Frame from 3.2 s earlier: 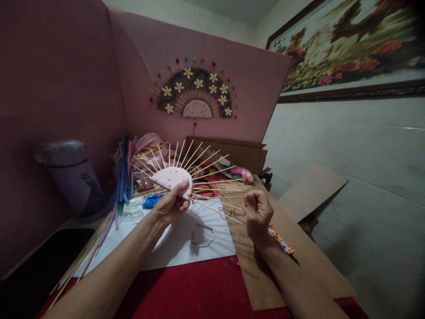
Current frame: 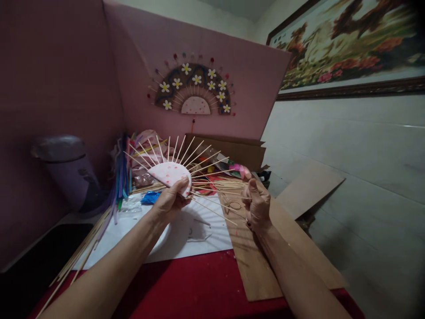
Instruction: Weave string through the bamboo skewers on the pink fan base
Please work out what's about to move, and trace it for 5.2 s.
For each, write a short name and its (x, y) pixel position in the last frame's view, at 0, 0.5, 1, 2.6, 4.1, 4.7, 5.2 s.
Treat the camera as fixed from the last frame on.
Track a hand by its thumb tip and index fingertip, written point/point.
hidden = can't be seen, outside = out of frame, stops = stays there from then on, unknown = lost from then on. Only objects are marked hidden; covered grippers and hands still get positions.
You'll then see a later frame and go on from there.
pink fan base with bamboo skewers: (171, 175) (173, 176) (178, 179) (179, 184) (178, 187) stops
thin brown twine string: (232, 204) (217, 198) (216, 204) (218, 212) (198, 207) stops
left hand: (189, 180)/(189, 182) (190, 179)/(189, 183) (196, 184)/(196, 187) (198, 187)/(195, 189) (199, 190)/(194, 193) stops
right hand: (252, 179)/(254, 198) (227, 190)/(223, 196) (202, 211)/(204, 198) (206, 240)/(208, 244) (199, 210)/(197, 206) (197, 209)/(195, 208) (203, 211)/(198, 213)

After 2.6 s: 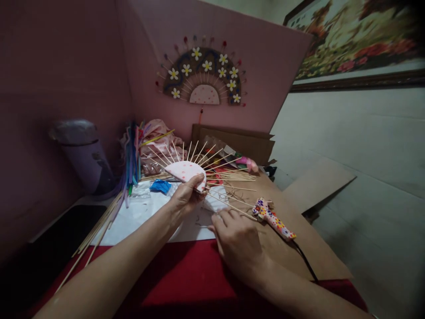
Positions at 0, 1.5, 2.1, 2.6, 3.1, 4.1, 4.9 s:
thin brown twine string: (226, 200) (205, 194) (203, 193) (203, 195) (203, 191) (205, 191) (205, 195)
right hand: (214, 226)/(215, 230) (206, 197)/(204, 194) (205, 196)/(203, 196) (210, 199)/(205, 200) (209, 196)/(203, 198) (208, 193)/(208, 196) (208, 199)/(206, 203)

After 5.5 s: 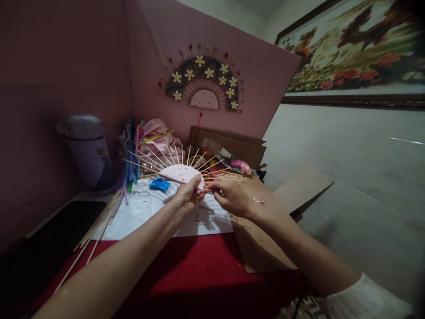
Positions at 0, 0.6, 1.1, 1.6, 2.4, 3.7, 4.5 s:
right hand: (215, 190)/(209, 194) (214, 190)/(209, 195) (212, 192)/(205, 196) (209, 189)/(204, 191) (218, 189)/(214, 190) (220, 187)/(214, 189) (223, 188)/(218, 190)

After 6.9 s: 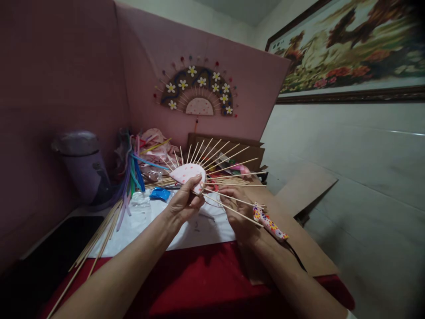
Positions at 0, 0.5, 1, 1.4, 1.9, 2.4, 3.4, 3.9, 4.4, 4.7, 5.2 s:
pink fan base with bamboo skewers: (189, 175) (193, 174) (188, 175) (187, 175) (186, 176) (181, 175) (178, 176) (179, 175) (176, 174) (176, 174) (183, 173)
thin brown twine string: (214, 198) (214, 197) (217, 196) (220, 200) (223, 199) (241, 197) (243, 199) (240, 191) (244, 201) (241, 186) (225, 194)
right hand: (220, 198)/(216, 195) (209, 189)/(207, 189) (216, 189)/(215, 192) (220, 191)/(220, 194) (225, 186)/(225, 189) (250, 177)/(248, 178) (253, 186)/(250, 186) (252, 175)/(251, 177) (253, 187)/(251, 188) (256, 180)/(256, 181) (232, 176)/(230, 179)

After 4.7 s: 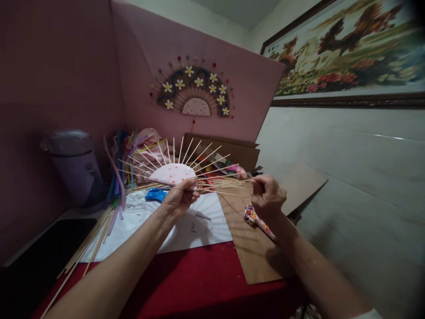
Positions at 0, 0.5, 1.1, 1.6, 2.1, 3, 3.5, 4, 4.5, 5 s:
pink fan base with bamboo skewers: (173, 175) (180, 174) (184, 175) (184, 173) (186, 174) (171, 170) (176, 174) (179, 175) (178, 176) (175, 173)
thin brown twine string: (238, 187) (222, 194) (209, 189) (203, 184) (207, 190) (235, 211) (237, 211) (241, 205) (219, 209) (220, 206)
left hand: (197, 180)/(194, 181) (200, 181)/(198, 183) (201, 181)/(199, 184) (197, 180)/(195, 185) (202, 182)/(202, 185) (190, 168)/(192, 175) (197, 178)/(200, 185) (200, 178)/(201, 183) (197, 177)/(199, 182) (191, 172)/(193, 178)
right hand: (253, 181)/(252, 182) (228, 176)/(227, 179) (206, 183)/(202, 183) (204, 187)/(203, 188) (208, 186)/(206, 188) (204, 192)/(202, 195) (199, 192)/(201, 188) (206, 191)/(203, 192) (215, 186)/(213, 187) (226, 179)/(227, 186)

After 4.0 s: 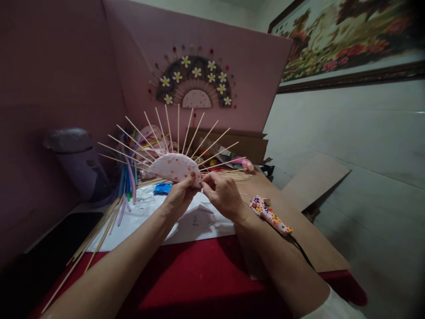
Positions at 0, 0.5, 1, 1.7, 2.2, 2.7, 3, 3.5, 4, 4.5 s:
thin brown twine string: (242, 197) (218, 201) (220, 199) (204, 189) (206, 192) stops
left hand: (197, 170)/(199, 175) (193, 169)/(196, 175) (187, 164)/(190, 170) (190, 167)/(199, 177) (195, 170)/(200, 179) (193, 169)/(198, 178) (192, 168)/(198, 178) (193, 169)/(200, 182) stops
right hand: (204, 184)/(202, 185) (212, 178)/(212, 179) (225, 171)/(228, 178) (210, 188)/(201, 175) (208, 193)/(203, 187) (212, 194)/(204, 187) (208, 194)/(203, 185) (205, 187)/(203, 185) (205, 188)/(206, 186) (205, 187)/(204, 195)

